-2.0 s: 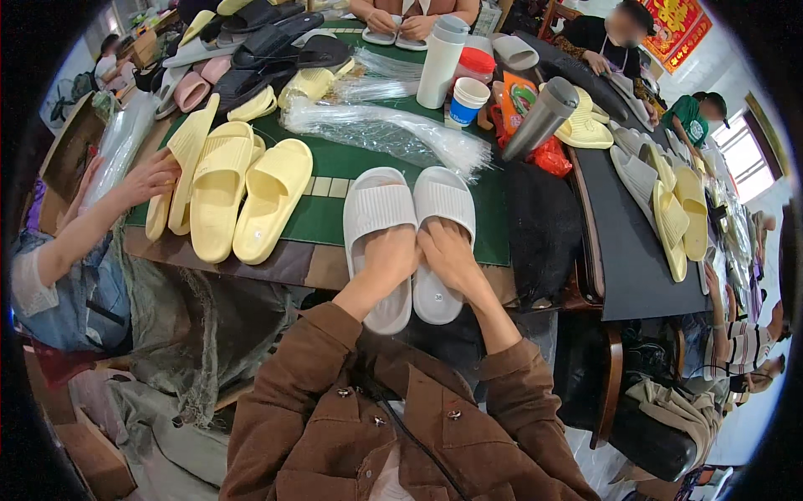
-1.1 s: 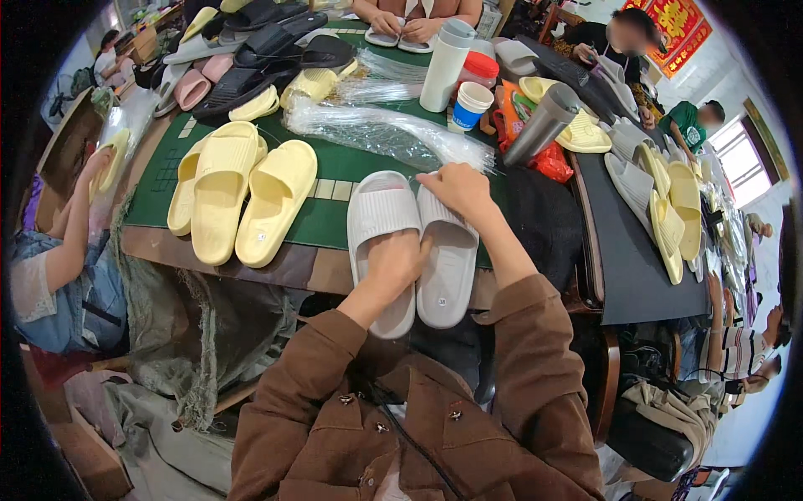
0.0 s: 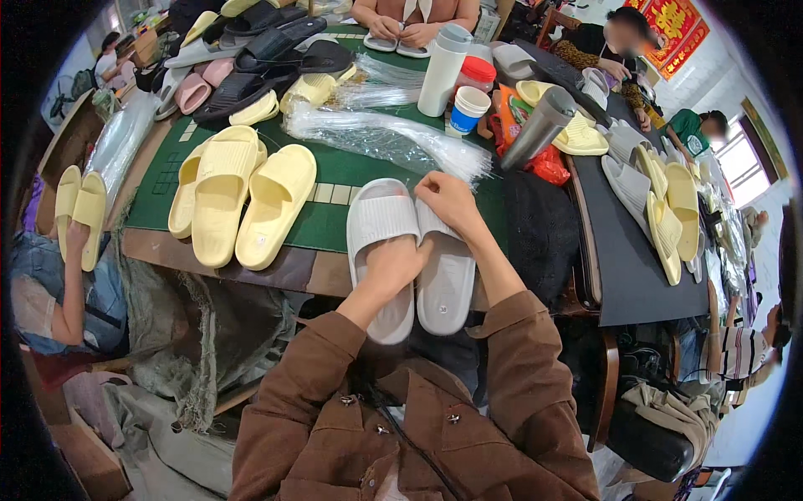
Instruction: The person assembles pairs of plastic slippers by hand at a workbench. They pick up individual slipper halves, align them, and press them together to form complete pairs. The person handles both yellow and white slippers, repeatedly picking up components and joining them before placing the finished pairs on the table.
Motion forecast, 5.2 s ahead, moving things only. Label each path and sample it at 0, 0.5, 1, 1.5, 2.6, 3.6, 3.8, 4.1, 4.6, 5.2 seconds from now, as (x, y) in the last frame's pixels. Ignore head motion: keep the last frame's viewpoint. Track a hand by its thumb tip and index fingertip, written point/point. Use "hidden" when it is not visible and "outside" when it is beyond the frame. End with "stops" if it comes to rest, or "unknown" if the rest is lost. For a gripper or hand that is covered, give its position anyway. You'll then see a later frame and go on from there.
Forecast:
left hand: (430, 244)/(407, 231) (430, 245)/(405, 233) (430, 244)/(407, 232) (421, 242)/(399, 241) (404, 262)/(401, 238) (410, 169)/(410, 169) (409, 169)/(407, 169) (417, 173)/(416, 172) stops
right hand: (417, 189)/(421, 189) (423, 187)/(425, 186) (423, 177)/(420, 170) (408, 178)/(408, 177) (423, 164)/(422, 167) (420, 166)/(422, 164) (418, 168)/(421, 166) (424, 169)/(424, 168) (432, 172)/(428, 169) (429, 175)/(428, 173)

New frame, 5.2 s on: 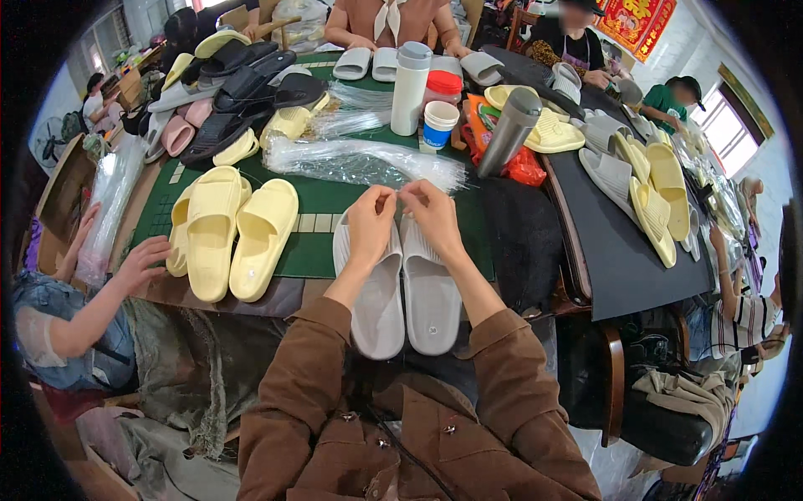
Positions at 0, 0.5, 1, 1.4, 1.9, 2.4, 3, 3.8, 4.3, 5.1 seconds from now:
light grey slipper: (373, 286) (373, 286) (373, 286) (373, 286) (373, 286) (373, 286) (373, 286) (373, 286) (373, 286) (359, 272)
thin clear plastic tie: hidden hidden hidden hidden hidden hidden (416, 192) (631, 232) (616, 241) (598, 252)
left hand: (393, 195)/(393, 195) (397, 202)/(394, 202) (397, 202)/(395, 197) (399, 204)/(396, 193) (398, 203)/(395, 200) (399, 204)/(395, 204) (390, 203)/(393, 194) (388, 202)/(392, 198) (393, 201)/(396, 195) (418, 296)/(402, 265)
right hand: (405, 194)/(404, 192) (405, 196)/(401, 194) (407, 195)/(403, 194) (407, 194)/(404, 194) (414, 187)/(411, 189) (406, 194)/(403, 190) (454, 169)/(440, 172) (668, 226)/(660, 217) (649, 230)/(658, 234) (660, 230)/(656, 234)

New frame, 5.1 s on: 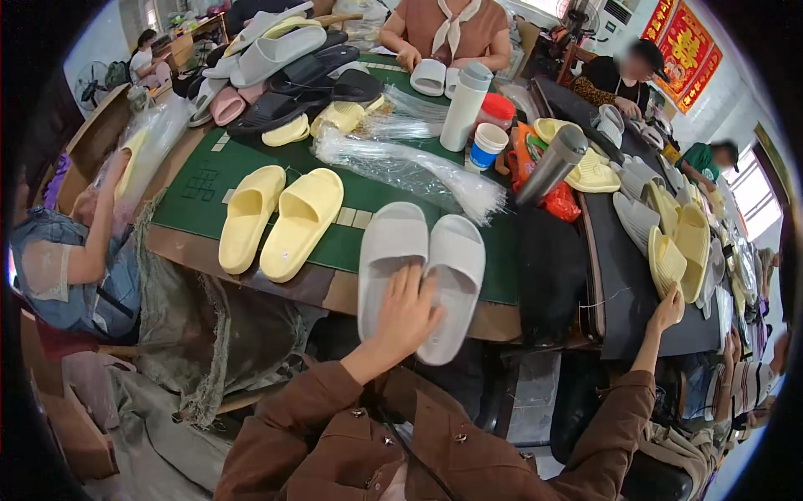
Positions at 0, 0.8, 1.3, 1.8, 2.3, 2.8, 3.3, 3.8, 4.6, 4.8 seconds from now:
light grey slipper: (390, 273) (240, 213) stops
light grey slipper: (452, 286) (285, 217) stops
pale yellow slipper: (666, 267) (666, 271) (653, 260) (624, 291) (618, 286) (577, 298) (429, 289) (410, 276) (402, 272) (402, 276)
pale yellow slipper: (691, 249) (691, 249) (663, 247) (633, 245) (636, 251) (613, 276) (483, 279) (471, 274) (463, 278) (460, 283)
thin clear plastic tie: (615, 296) (584, 278) (554, 263) (562, 252) (568, 243) (525, 289) (426, 441) (441, 413) hidden hidden
left hand: (442, 308)/(432, 274) (271, 218)/(269, 202) (286, 239)/(283, 215) (361, 277)/(368, 254) (379, 298)/(385, 280) (389, 306)/(394, 286) (368, 290)/(370, 263) (389, 295)/(383, 260) (377, 264)/(387, 227) (378, 268)/(389, 232)
right hand: (677, 284)/(672, 287) (673, 282)/(671, 285) (676, 288)/(667, 289) (645, 300)/(639, 299) (635, 270)/(638, 261) (608, 285)/(609, 277) (470, 279)/(475, 264) (453, 269)/(460, 260) (477, 261)/(487, 234) (472, 267)/(484, 243)

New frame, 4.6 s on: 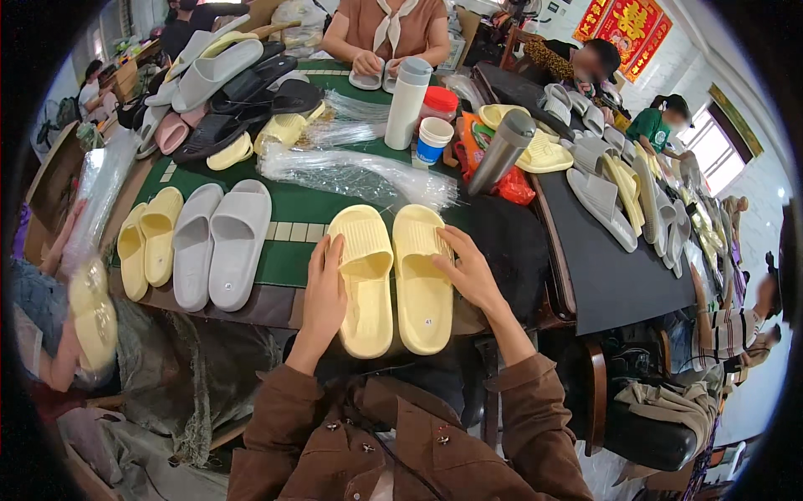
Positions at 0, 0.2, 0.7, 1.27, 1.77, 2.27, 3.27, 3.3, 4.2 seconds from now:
left hand: (335, 276)/(339, 238) (337, 280)/(342, 242) (348, 289)/(347, 251) (349, 289)/(348, 251) (348, 289)/(347, 251) (330, 280)/(313, 234) unknown
right hand: (434, 258)/(441, 229) (431, 264)/(439, 239) (475, 255)/(470, 232) (529, 172)/(519, 168) (560, 147)/(552, 137) (436, 212)/(434, 209) stops

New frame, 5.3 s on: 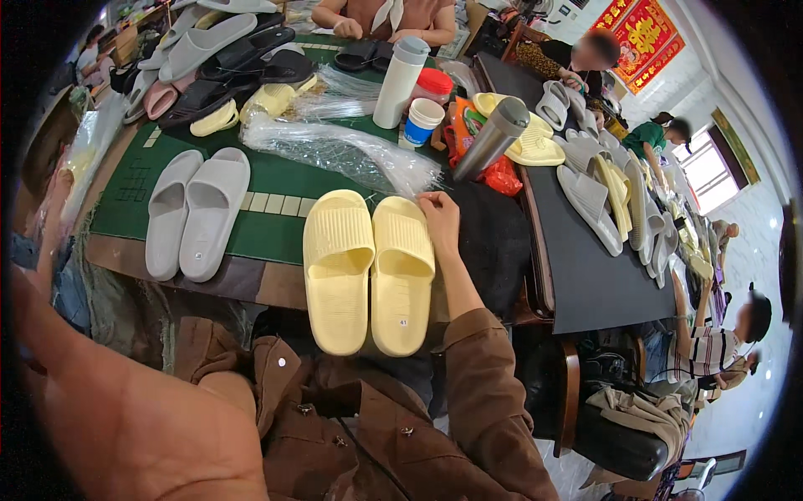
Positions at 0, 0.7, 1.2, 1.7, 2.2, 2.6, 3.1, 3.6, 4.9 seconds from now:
thin clear plastic tie: (391, 194) hidden hidden hidden (392, 382) hidden hidden hidden hidden
right hand: (422, 199)/(420, 197) (414, 264)/(410, 263) (422, 298)/(416, 298) (406, 274)/(394, 274) (419, 274)/(410, 267) (407, 290)/(403, 279) (388, 263)/(390, 264) (389, 252)/(383, 262) (380, 254)/(376, 257)

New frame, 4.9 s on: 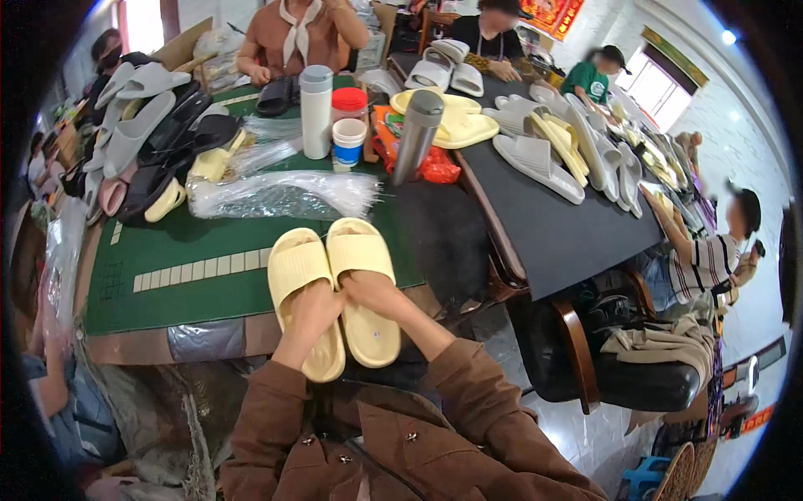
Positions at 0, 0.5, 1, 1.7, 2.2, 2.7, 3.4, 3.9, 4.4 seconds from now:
left hand: (347, 289)/(328, 288) (357, 286)/(334, 289) (356, 285)/(338, 295) (363, 285)/(339, 289) (318, 241)/(314, 229) (323, 228)/(324, 228) (313, 214)/(315, 214) (314, 215)/(317, 216) (331, 233)/(329, 223)
right hand: (344, 279)/(343, 282) (378, 254)/(371, 248) (342, 221)/(347, 210) (332, 226)/(335, 225) (337, 215)/(336, 217) (361, 196)/(356, 201) (410, 189)/(404, 183) (578, 190)/(571, 179) (554, 192)/(549, 189)

